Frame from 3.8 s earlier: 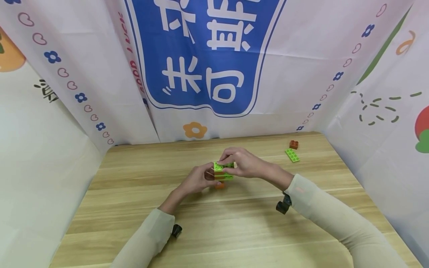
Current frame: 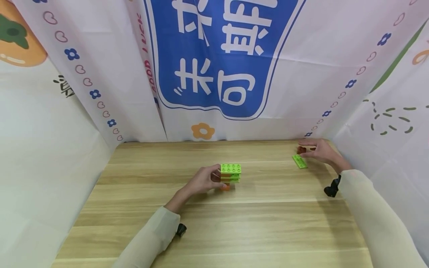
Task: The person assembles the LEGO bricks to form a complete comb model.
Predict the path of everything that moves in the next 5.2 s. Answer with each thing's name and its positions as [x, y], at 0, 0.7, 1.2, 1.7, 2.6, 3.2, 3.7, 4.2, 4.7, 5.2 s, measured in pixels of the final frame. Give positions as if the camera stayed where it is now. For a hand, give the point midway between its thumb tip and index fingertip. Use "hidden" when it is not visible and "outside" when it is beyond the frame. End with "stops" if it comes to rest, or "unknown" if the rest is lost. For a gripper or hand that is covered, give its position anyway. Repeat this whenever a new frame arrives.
small orange LEGO brick: [301, 150] [301, 151] [301, 152] [299, 154] [300, 153] [296, 152] [286, 154] [275, 156] [266, 158] [259, 158]
right hand: [293, 149] [293, 152] [294, 153] [293, 154] [293, 152] [290, 151] [280, 152] [269, 156] [260, 159] [252, 158]

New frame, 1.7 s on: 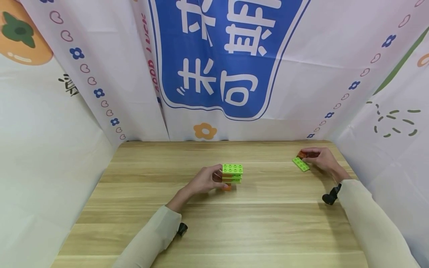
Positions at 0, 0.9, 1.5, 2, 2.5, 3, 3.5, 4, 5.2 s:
small orange LEGO brick: [302, 155] [302, 154] [298, 153] [288, 155] [278, 157] [268, 159] [261, 158] [252, 159] [232, 164]
right hand: [296, 155] [296, 153] [292, 152] [282, 153] [271, 157] [262, 159] [254, 159] [246, 160] [224, 166]

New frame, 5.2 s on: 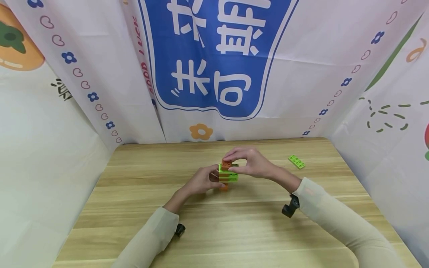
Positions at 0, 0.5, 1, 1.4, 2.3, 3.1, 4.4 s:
right hand: [220, 166] [218, 167] [217, 166] [217, 167] [216, 166] [222, 161] [248, 159]

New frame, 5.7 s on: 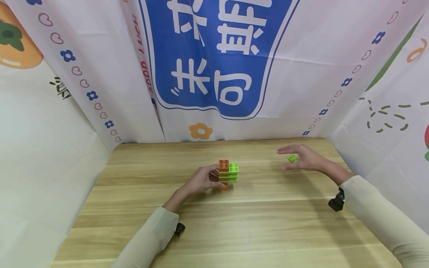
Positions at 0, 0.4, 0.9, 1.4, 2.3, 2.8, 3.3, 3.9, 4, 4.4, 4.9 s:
flat lime green LEGO plate: [294, 159] [294, 159] [294, 159] [296, 160] [296, 161] [296, 163] [294, 163] [287, 161] [285, 161] [278, 159] [271, 159]
right hand: [274, 160] [279, 160] [284, 160] [285, 160] [287, 162] [288, 163] [287, 163] [279, 161] [277, 161] [270, 160] [262, 160]

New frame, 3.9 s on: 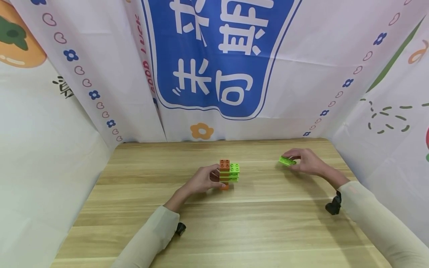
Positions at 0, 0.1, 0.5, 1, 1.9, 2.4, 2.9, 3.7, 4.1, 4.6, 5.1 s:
flat lime green LEGO plate: [288, 162] [286, 161] [279, 160] [272, 159] [255, 159] [247, 159] [237, 160] [230, 162] stops
right hand: [280, 161] [278, 161] [271, 160] [263, 160] [248, 160] [239, 161] [229, 162] [222, 164] stops

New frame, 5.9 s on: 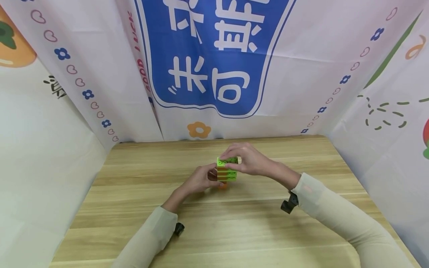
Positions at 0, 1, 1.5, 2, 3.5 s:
orange and green LEGO comb assembly: [225, 175] [226, 171] [225, 167] [225, 163] hidden
small orange LEGO brick: [222, 167] [223, 163] [222, 157] [222, 150] hidden
flat lime green LEGO plate: [227, 161] [228, 156] [228, 150] [226, 144] hidden
left hand: [218, 178] [219, 175] [217, 168] [215, 163] unknown
right hand: [216, 164] [226, 162] [225, 156] [225, 151] unknown

